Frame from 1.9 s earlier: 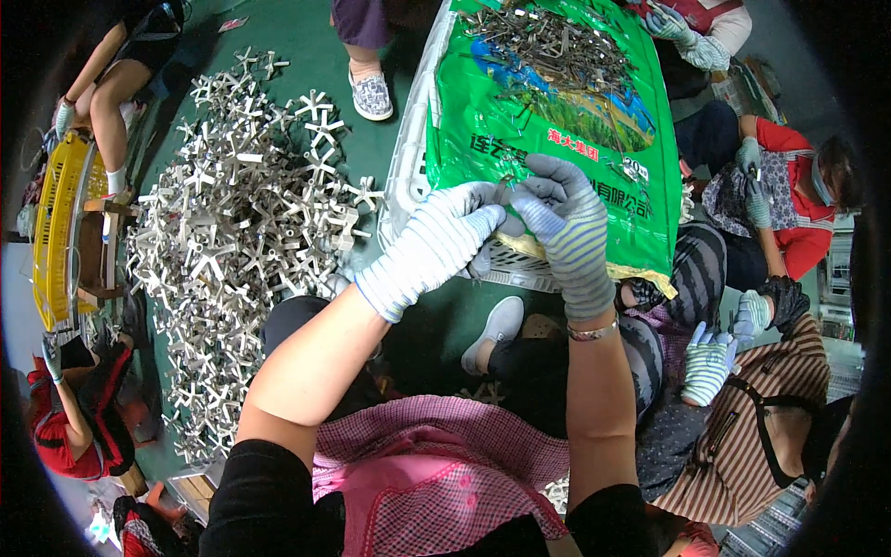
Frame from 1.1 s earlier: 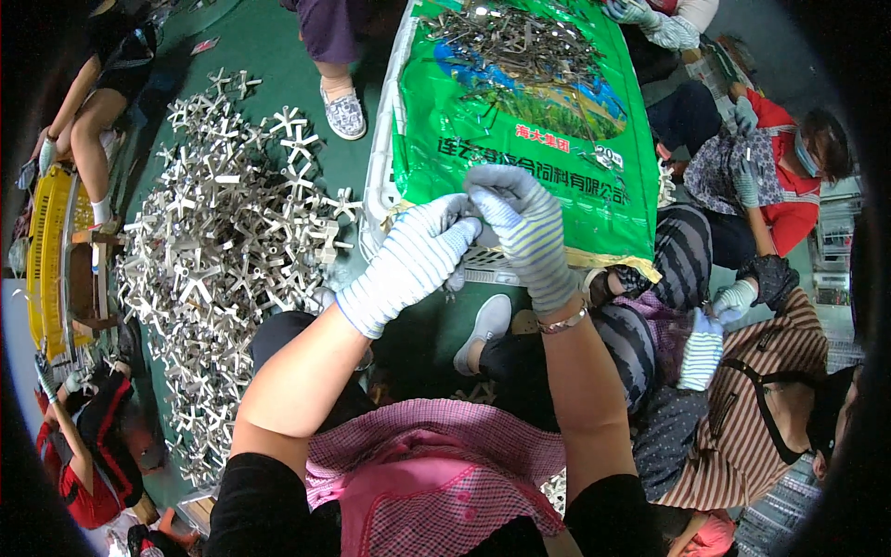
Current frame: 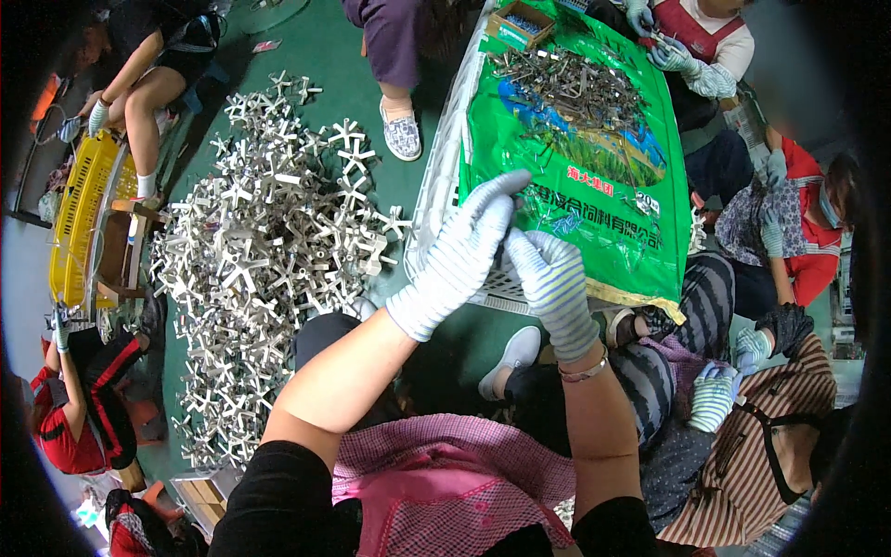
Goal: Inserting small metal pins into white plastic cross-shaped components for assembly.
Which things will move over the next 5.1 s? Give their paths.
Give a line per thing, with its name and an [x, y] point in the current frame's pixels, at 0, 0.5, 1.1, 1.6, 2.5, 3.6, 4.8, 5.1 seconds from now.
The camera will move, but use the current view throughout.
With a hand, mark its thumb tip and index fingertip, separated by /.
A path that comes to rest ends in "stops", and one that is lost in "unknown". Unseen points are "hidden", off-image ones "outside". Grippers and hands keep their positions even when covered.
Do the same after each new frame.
white plastic cross-shaped component: hidden hidden hidden hidden hidden hidden [183, 58] [193, 81]
small metal strip: hidden [505, 237] hidden hidden [494, 195] hidden hidden hidden
left hand: [509, 201]/[520, 182] [503, 250]/[500, 231] [502, 206]/[501, 193] [495, 192]/[496, 182] [483, 207]/[487, 201] [454, 193]/[463, 180] [342, 97]/[346, 97] [227, 85]/[196, 96]
right hand: [508, 236]/[500, 255] [526, 237]/[537, 246] [571, 185]/[593, 184] [594, 224]/[601, 219] [605, 233]/[609, 230] [570, 199]/[577, 180] [570, 219]/[570, 214] [525, 222]/[528, 218]

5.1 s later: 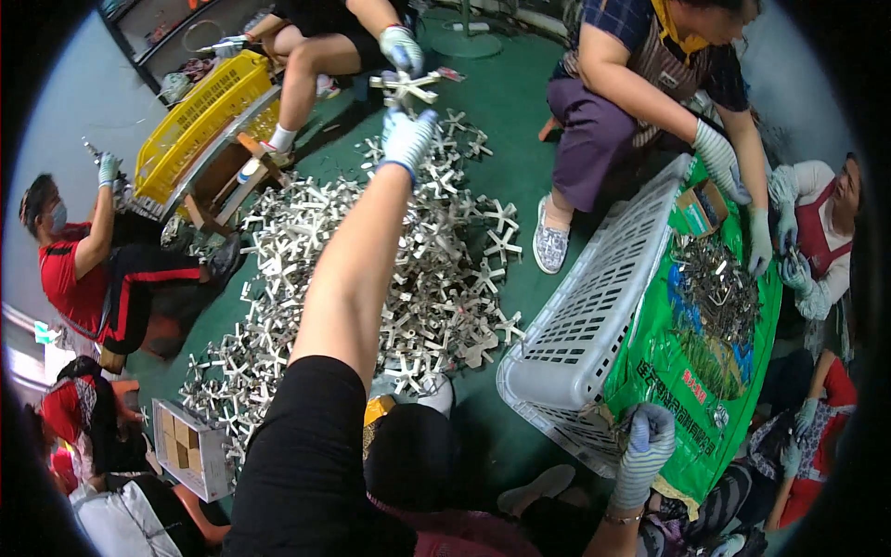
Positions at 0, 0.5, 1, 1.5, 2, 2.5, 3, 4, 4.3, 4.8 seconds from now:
white plastic cross-shaped component: [405, 88] [499, 107] [742, 378] [720, 332] [730, 367] stops
small metal strip: hidden hidden hidden hidden [668, 452] [651, 440] [647, 415] [648, 438] [646, 446] [641, 458]
left hand: [434, 113]/[395, 100] [507, 133]/[502, 118] [723, 385]/[720, 365] [708, 357]/[703, 347] [727, 388]/[719, 377] [638, 458]/[651, 418] [639, 431]/[638, 432] [641, 451]/[643, 435] [640, 459]/[643, 446] [636, 463]/[633, 461]
right hand: [641, 413]/[645, 410] [619, 434]/[630, 426] [654, 459]/[666, 448] [667, 464]/[675, 455] [682, 444]/[686, 439] [667, 435]/[671, 429] [662, 431]/[670, 419] [659, 439]/[680, 428] [653, 445]/[675, 438] [652, 449]/[658, 441]

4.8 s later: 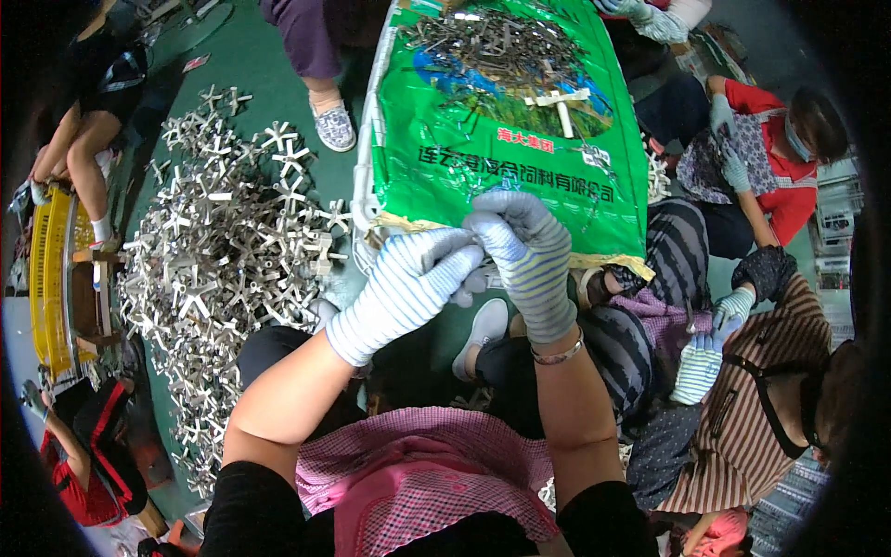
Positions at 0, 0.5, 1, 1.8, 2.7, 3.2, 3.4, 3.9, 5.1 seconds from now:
left hand: [471, 253]/[481, 253] [474, 246]/[484, 250] [482, 246]/[485, 229] [401, 178]/[413, 166] [302, 136]/[320, 120] [313, 125]/[328, 106] [320, 129]/[336, 108] [280, 130]/[308, 117] [378, 168]/[439, 164]
right hand: [477, 224]/[480, 212] [483, 211]/[481, 196] [596, 181]/[593, 169] [591, 178]/[599, 164] [511, 66]/[505, 45] [515, 70]/[516, 49] [526, 79]/[529, 59] [527, 48]/[528, 31] [445, 256]/[415, 249]

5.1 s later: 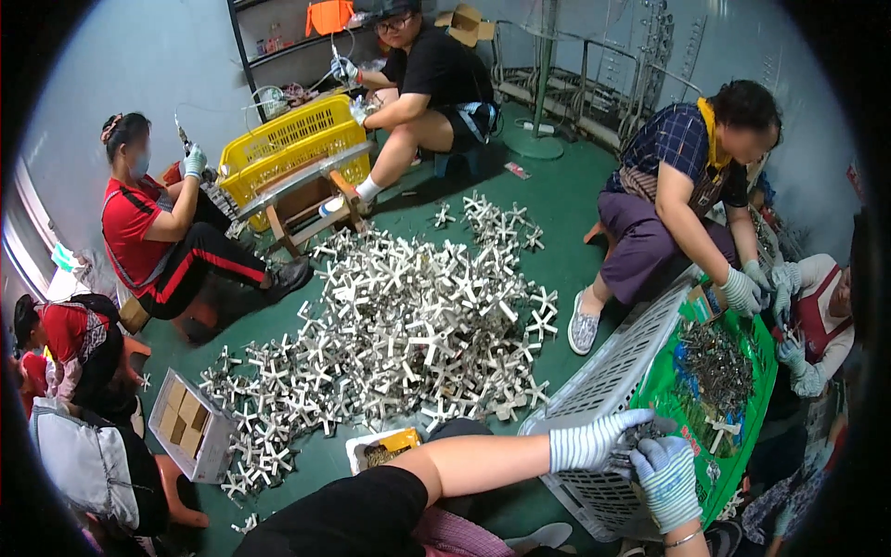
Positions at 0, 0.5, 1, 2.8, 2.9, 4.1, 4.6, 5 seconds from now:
bunch of thin metal strips: [640, 436] [628, 430] [632, 406] [626, 460] [629, 461] [616, 475] [619, 457] [620, 457]
shiny flat metal strip: hidden hidden hidden hidden hidden [651, 463] [654, 441] [654, 443]
left hand: [651, 409]/[668, 426] [640, 394]/[667, 409] [628, 365]/[657, 376] [647, 418]/[655, 441] [647, 417]/[655, 442] [640, 467]/[636, 470] [649, 448]/[638, 459] [648, 449]/[638, 461]
right hand: [640, 470]/[636, 458] [641, 473]/[630, 449] [666, 457]/[673, 449] [643, 458]/[639, 469] [648, 458]/[642, 470] [663, 469]/[669, 472] [703, 474]/[704, 469] [665, 468]/[675, 459]

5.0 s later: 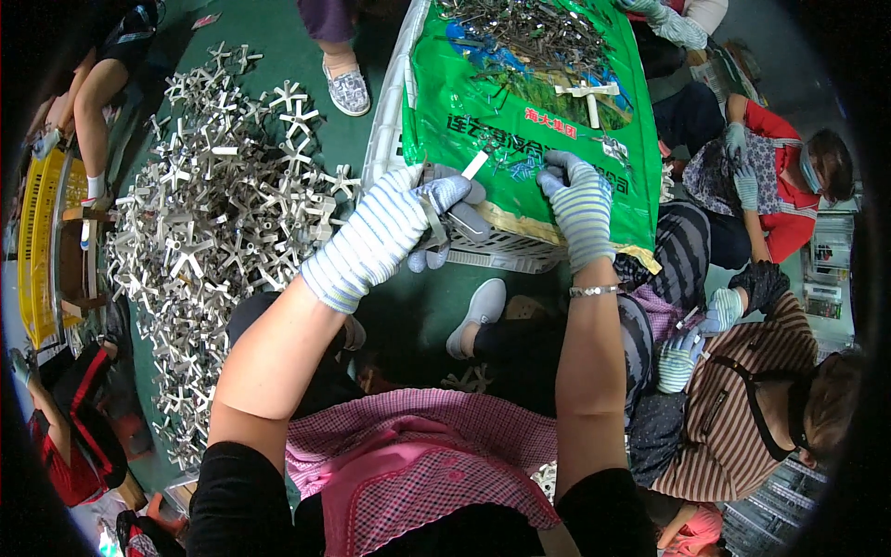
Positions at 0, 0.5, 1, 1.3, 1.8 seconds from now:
right hand: [542, 176]/[549, 157] [549, 192]/[550, 169] [545, 179]/[557, 178] [555, 193]/[559, 187] [558, 185]/[561, 171]

